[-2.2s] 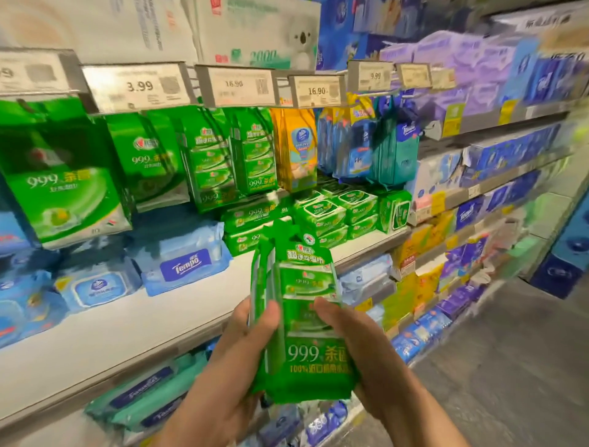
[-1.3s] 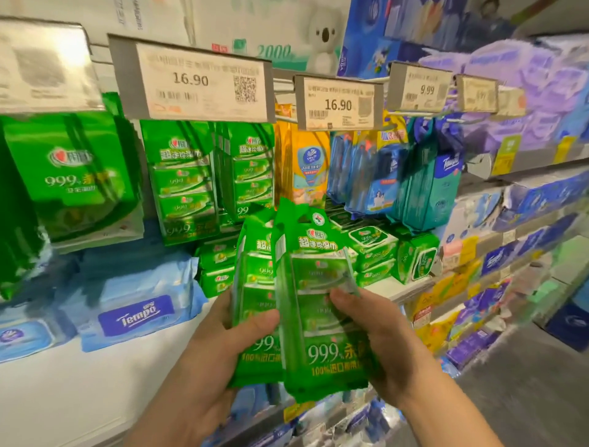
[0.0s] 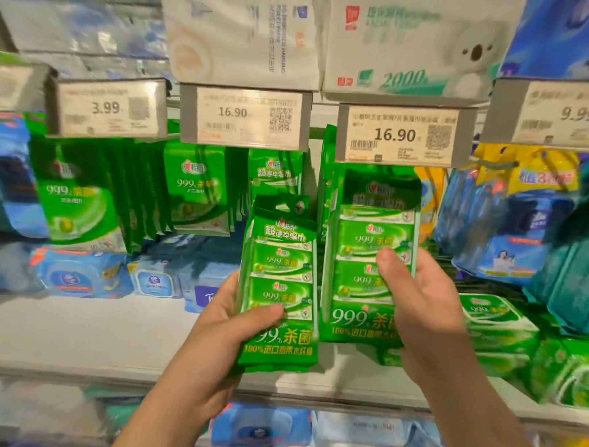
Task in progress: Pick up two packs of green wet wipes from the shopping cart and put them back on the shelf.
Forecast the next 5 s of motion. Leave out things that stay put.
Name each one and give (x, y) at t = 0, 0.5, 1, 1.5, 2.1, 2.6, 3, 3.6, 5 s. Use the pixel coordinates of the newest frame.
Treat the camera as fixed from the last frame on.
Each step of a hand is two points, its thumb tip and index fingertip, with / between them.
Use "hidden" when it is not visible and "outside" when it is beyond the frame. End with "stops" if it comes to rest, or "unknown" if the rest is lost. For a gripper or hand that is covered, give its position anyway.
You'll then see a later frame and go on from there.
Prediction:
green wet wipes pack: (372, 253) (347, 238) (348, 215) (356, 199) (356, 199) hidden hidden hidden hidden
green wet wipes pack: (280, 284) (268, 280) (287, 284) (295, 284) (342, 290) (370, 271) (383, 243) (370, 249) (348, 218)
left hand: (285, 320)/(283, 271) (269, 321)/(267, 269) (290, 321)/(289, 272) (300, 321)/(299, 273) (349, 325)/(345, 282) (368, 335)/(359, 285) (372, 317)/(366, 265) (354, 298)/(360, 268) (297, 323)/(271, 299)
right hand: (384, 256)/(370, 243) (368, 261)/(356, 272) (363, 227)/(358, 250) (361, 284)/(359, 287) (367, 314)/(353, 316) (395, 327)/(382, 293) (416, 313)/(392, 275) (383, 279)/(369, 276) (324, 319)/(328, 307)

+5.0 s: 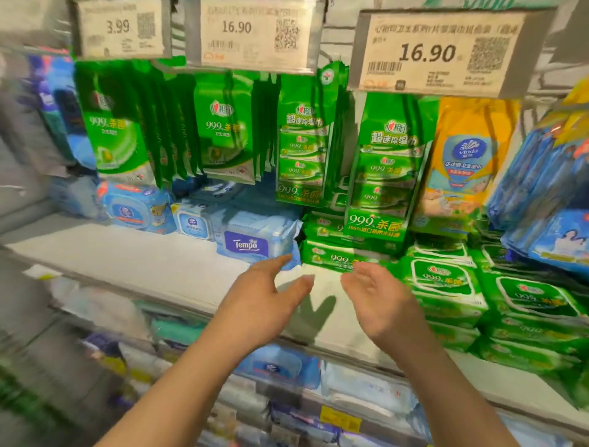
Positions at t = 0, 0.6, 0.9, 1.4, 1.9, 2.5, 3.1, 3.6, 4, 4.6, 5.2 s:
left hand: (308, 275)/(289, 250) (84, 338)/(69, 297) outside outside outside outside outside outside outside outside outside
right hand: (337, 277)/(346, 267) (159, 333)/(202, 285) outside outside outside outside outside outside outside outside outside

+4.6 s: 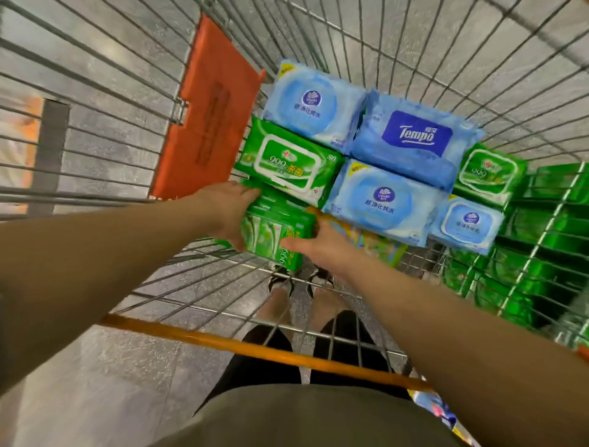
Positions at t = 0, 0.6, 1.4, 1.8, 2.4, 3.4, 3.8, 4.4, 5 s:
green wet wipes pack: (271, 232) (270, 234) outside hidden hidden hidden hidden hidden hidden
left hand: (246, 254)/(259, 187) (241, 256)/(262, 194) outside unknown
right hand: (270, 241)/(301, 219) (266, 246)/(301, 213) (543, 32)/(494, 16) unknown

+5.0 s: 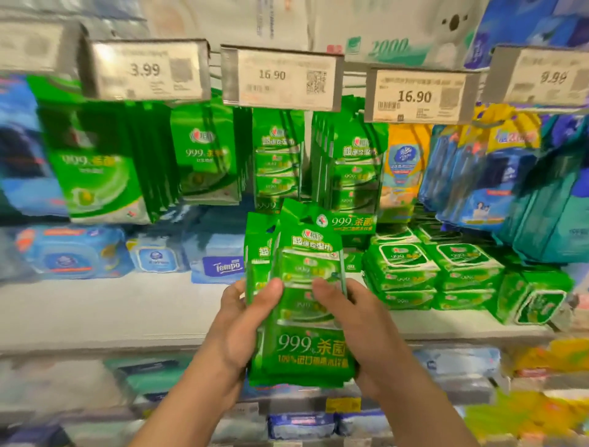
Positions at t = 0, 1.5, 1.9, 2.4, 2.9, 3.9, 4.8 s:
green wet wipes pack: (308, 295) (278, 199) (272, 185) (273, 176) (273, 172) (273, 172) hidden
green wet wipes pack: (260, 267) (213, 262) (205, 256) (203, 259) (217, 260) (285, 219) (285, 199)
left hand: (292, 277)/(270, 281) (222, 276)/(204, 246) (213, 273)/(193, 243) (213, 277)/(193, 245) (216, 265)/(210, 245) (272, 275)/(275, 245) (275, 244)/(275, 235)
right hand: (311, 281)/(306, 292) (295, 221)/(299, 229) (292, 213)/(291, 231) (287, 199)/(298, 212) (281, 262)/(268, 275) (298, 257)/(284, 249) (295, 239)/(285, 253)

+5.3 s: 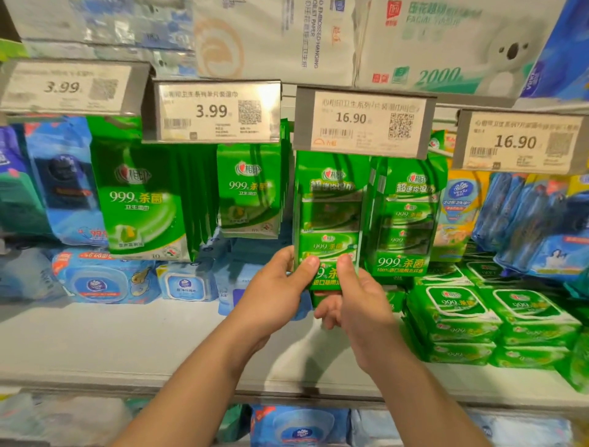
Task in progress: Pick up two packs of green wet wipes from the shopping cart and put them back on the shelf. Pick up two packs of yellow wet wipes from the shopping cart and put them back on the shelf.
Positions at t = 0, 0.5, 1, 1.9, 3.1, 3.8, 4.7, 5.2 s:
left hand: (313, 255)/(319, 256) (295, 328)/(273, 296) (171, 443)/(134, 390) unknown
right hand: (341, 254)/(325, 271) (332, 320)/(333, 314) (209, 420)/(229, 369) unknown

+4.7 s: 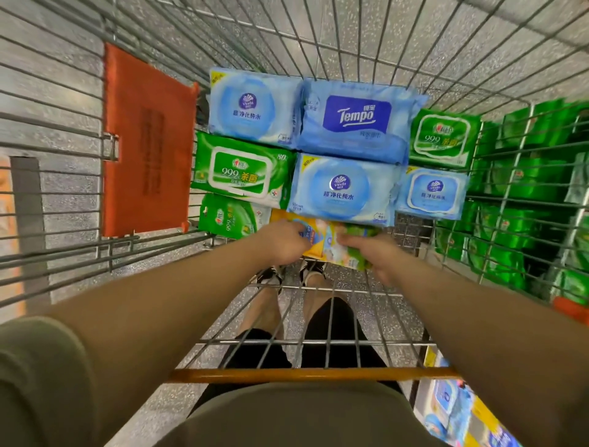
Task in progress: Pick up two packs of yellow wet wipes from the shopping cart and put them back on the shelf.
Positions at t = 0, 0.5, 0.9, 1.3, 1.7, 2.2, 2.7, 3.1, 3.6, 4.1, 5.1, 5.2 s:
yellow wet wipes pack: (324, 240) (323, 242) (340, 259) (430, 277) hidden hidden hidden hidden hidden hidden hidden hidden
yellow wet wipes pack: hidden hidden (336, 291) (334, 266) hidden hidden hidden hidden hidden hidden hidden hidden
left hand: (308, 237)/(302, 232) (302, 241)/(298, 245) (316, 255)/(303, 268) (431, 284)/(403, 311) unknown
right hand: (335, 241)/(348, 233) (325, 239)/(339, 231) (339, 253)/(349, 246) (478, 321)/(427, 275) unknown

